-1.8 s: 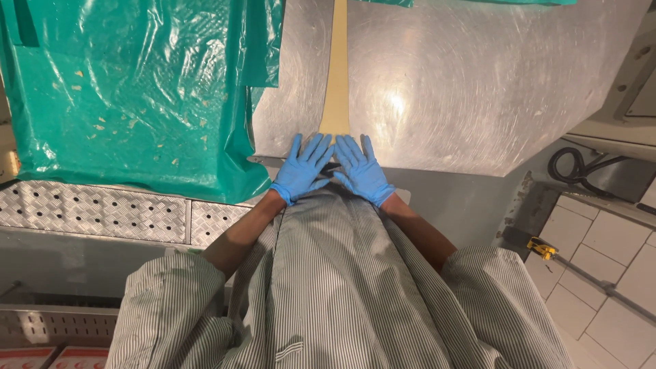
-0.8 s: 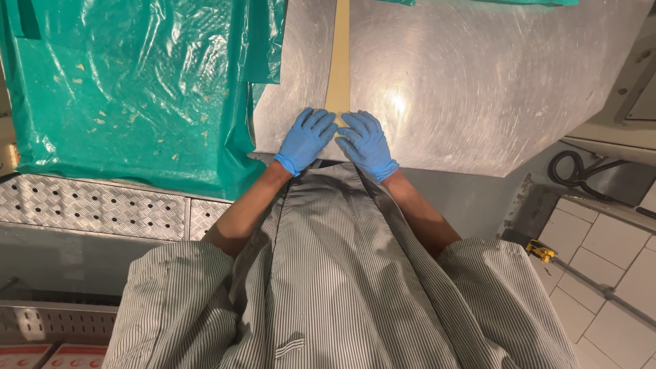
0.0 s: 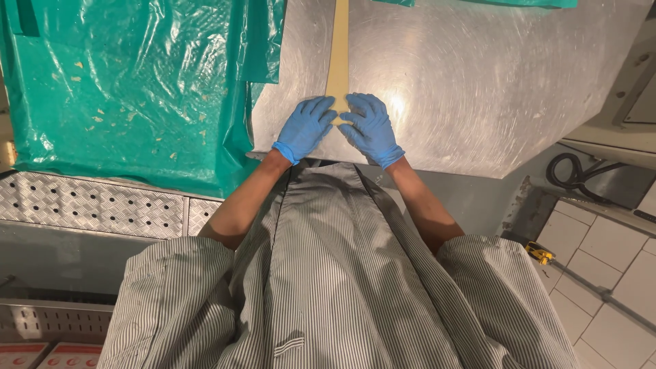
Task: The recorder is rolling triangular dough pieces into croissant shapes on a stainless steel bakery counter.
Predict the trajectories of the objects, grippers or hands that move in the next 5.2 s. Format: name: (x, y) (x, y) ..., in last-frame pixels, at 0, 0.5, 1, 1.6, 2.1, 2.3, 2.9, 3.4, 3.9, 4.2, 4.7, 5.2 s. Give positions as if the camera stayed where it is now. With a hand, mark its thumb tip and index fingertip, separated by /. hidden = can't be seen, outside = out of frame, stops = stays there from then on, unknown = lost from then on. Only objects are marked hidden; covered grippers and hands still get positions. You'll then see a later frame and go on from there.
croissant dough piece: (338, 90) (337, 86) (336, 76) (362, 97) (370, 114) (375, 118) (378, 126) (378, 125) (373, 126) stops
left hand: (328, 128)/(334, 112) (330, 120)/(335, 100) (336, 102)/(343, 74) (344, 96)/(352, 82) (361, 126)/(366, 101) (361, 124)/(370, 107) (365, 139)/(378, 115) (363, 135)/(372, 107) (365, 136)/(378, 110) stops
right hand: (340, 130)/(342, 114) (341, 118)/(344, 101) (345, 104)/(357, 73) (370, 108)/(370, 92) (375, 129)/(377, 120) (380, 132)/(385, 129) (392, 141)/(408, 134) (392, 138)/(405, 134) (392, 137)/(406, 133) (392, 133)/(404, 131) (395, 127)/(405, 127) (397, 125)/(408, 125)

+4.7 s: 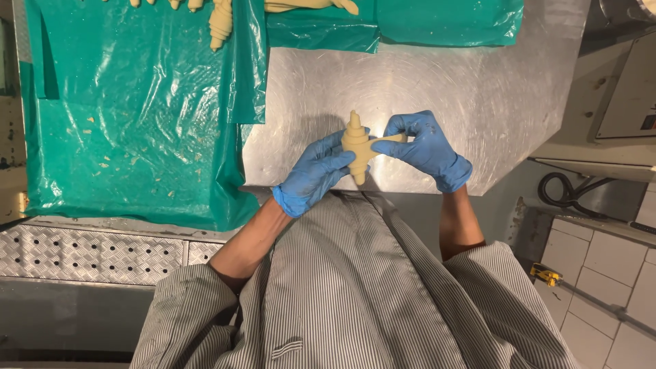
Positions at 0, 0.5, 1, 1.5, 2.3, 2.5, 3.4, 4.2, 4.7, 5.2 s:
croissant dough piece: (357, 146) (355, 145) (350, 140) (349, 138) (343, 129) (341, 127) outside outside outside outside
left hand: (349, 155)/(359, 131) (350, 154)/(359, 131) (346, 149)/(353, 125) (344, 148)/(349, 124) (337, 138)/(334, 114) (336, 136)/(339, 111) outside outside (305, 100)/(312, 80) (314, 111)/(316, 98)
right hand: (375, 147)/(384, 146) (377, 144)/(387, 144) (370, 139)/(382, 137) (365, 133)/(373, 132) (356, 119)/(360, 121) (349, 116)/(353, 120) (341, 74)/(340, 67) (357, 34)/(360, 40) unknown

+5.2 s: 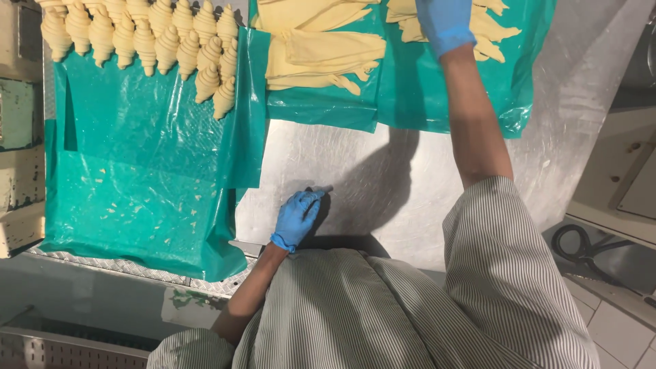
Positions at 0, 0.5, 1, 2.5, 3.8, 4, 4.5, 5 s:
croissant dough piece: hidden (432, 123) (333, 213) (337, 213) (335, 200) (341, 200) (338, 209) (339, 205)
left hand: (317, 206)/(321, 193) (346, 223)/(349, 220) (322, 219)/(338, 208) (333, 268)/(335, 240) (332, 271)/(336, 246) (318, 274)/(317, 245) (313, 275)/(319, 249) (328, 274)/(331, 237)
right hand: (433, 7)/(432, 5) (454, 122)/(457, 115) (343, 258)/(341, 243) (341, 174)/(331, 172) (348, 152)/(352, 136) (338, 240)/(339, 214) (339, 274)/(337, 250) (330, 268)/(337, 239)

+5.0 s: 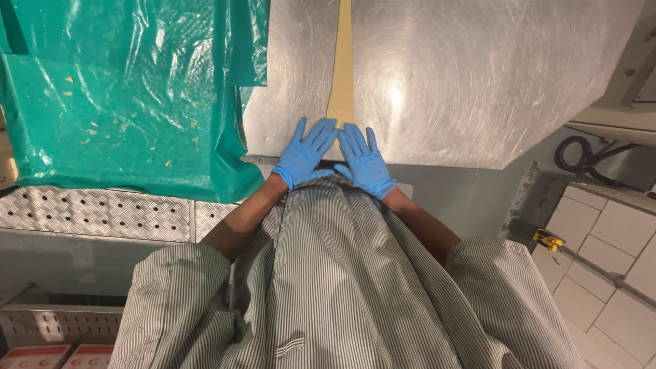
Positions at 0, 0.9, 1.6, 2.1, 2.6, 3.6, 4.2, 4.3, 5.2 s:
croissant dough piece: (341, 90) (339, 92) (338, 88) (338, 85) (336, 89) (337, 76) (335, 66) (336, 68) (376, 115)
left hand: (333, 173)/(335, 129) (334, 176)/(336, 134) (335, 168)/(337, 126) (332, 149)/(337, 120) (321, 136)/(329, 122) (330, 122)/(336, 104) (335, 109)/(348, 82) (339, 105)/(346, 75) (362, 126)/(371, 98)
right hand: (335, 167)/(341, 132) (333, 169)/(338, 135) (335, 155)/(342, 123) (340, 138)/(340, 123) (342, 140)/(342, 125) (338, 126)/(340, 107) (342, 112)/(350, 89) (345, 108)/(359, 71) (387, 129)/(399, 124)

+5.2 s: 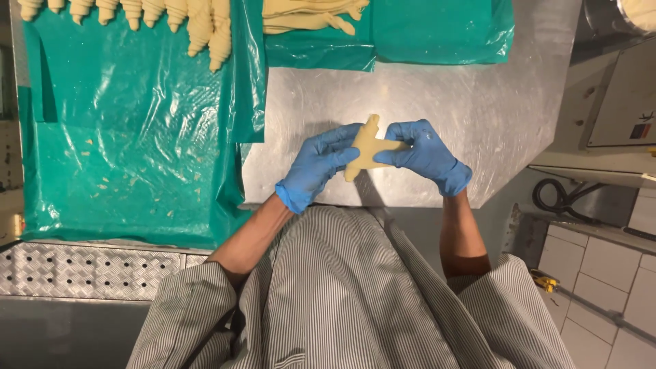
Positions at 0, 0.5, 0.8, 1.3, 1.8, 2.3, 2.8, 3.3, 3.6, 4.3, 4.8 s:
croissant dough piece: (366, 147) (368, 152) (371, 155) (376, 156) (381, 154) (380, 155) (382, 151) (378, 154) (371, 148) (332, 128) (172, 13)
left hand: (355, 155)/(360, 134) (361, 164)/(368, 140) (364, 165)/(372, 142) (371, 167)/(381, 145) (380, 165)/(387, 138) (382, 163)/(389, 140) (383, 161)/(388, 136) (386, 160)/(389, 132) (374, 155)/(377, 129) (322, 133)/(321, 108) (166, 18)/outside
right hand: (376, 158)/(386, 154) (381, 161)/(394, 158) (387, 161)/(400, 161) (398, 165)/(409, 163) (401, 162)/(413, 159) (404, 159)/(414, 155) (404, 154)/(413, 151) (405, 149)/(413, 147) (393, 147)/(400, 147) (333, 111)/(335, 100) (332, 103)/(333, 84)

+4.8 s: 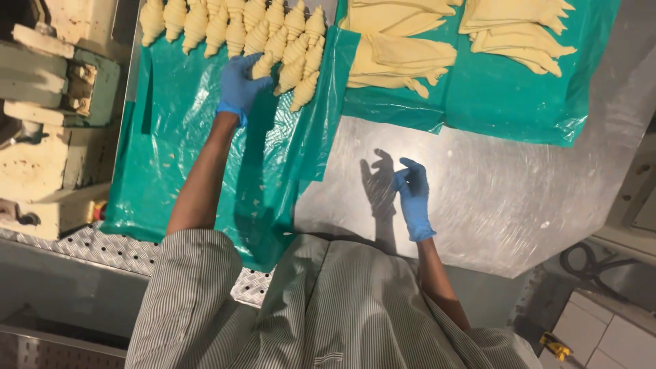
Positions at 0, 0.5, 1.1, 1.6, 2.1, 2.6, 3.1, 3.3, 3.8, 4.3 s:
croissant dough piece: (265, 64) (272, 69) (255, 76) stops
croissant dough piece: hidden hidden hidden hidden (583, 29) (422, 178) (366, 207) (368, 213) (369, 211) (373, 205)
left hand: (272, 83)/(262, 58) (285, 75)/(275, 50) (314, 117)/(313, 102) (356, 143)/(357, 138) (384, 179)/(386, 171) (403, 204)/(414, 189) (354, 218)/(363, 214) (353, 224)/(363, 218) (372, 271)/(370, 249) (372, 263)/(376, 231)
right hand: (397, 177)/(403, 161) (425, 163)/(424, 163) outside outside (608, 35)/(612, 24) (433, 195)/(437, 179) (395, 216)/(376, 216) (379, 199)/(367, 195) (375, 192)/(369, 186) (381, 176)/(376, 174)

